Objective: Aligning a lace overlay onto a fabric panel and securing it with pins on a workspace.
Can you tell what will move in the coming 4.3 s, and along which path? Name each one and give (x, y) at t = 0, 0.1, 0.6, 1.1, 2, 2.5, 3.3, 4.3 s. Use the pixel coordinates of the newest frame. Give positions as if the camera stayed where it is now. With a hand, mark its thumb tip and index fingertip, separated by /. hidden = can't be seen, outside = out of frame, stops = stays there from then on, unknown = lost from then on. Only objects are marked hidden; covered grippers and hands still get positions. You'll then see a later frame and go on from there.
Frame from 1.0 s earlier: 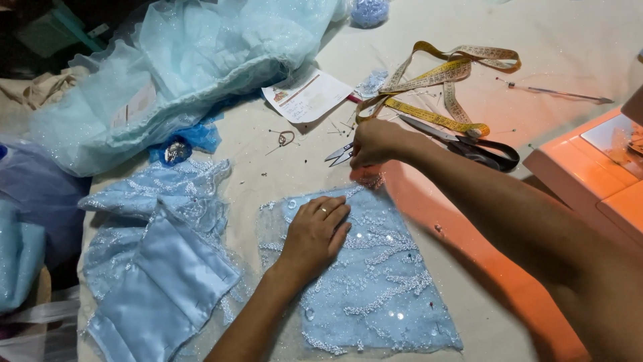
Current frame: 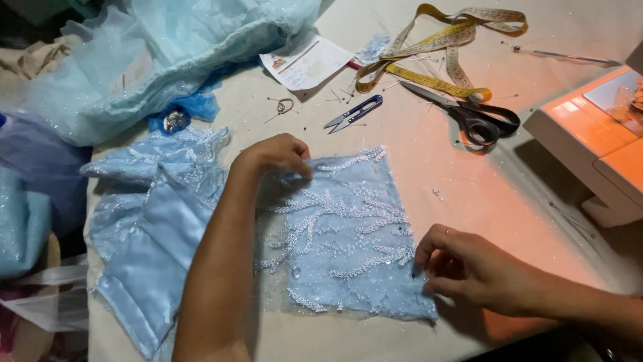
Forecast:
blue fabric panel with beaded lace overlay: (342, 235) (338, 235) (376, 248) (380, 245) (378, 248) stops
sewing pin: hidden hidden hidden (319, 200) (313, 191) (309, 186) hidden (308, 228)
left hand: (308, 177)/(300, 168) (299, 179)/(291, 170) (312, 263)/(304, 253) (309, 206)/(292, 201) (360, 249)/(320, 202) (362, 251)/(320, 200) (337, 247)/(301, 205) (299, 239)/(273, 241)
right hand: (423, 289)/(420, 272) (422, 291)/(419, 276) (404, 131)/(395, 112) (325, 201)/(320, 199) (365, 258)/(368, 262) (324, 189)/(324, 186) (320, 200)/(316, 199) (316, 227)/(309, 227)

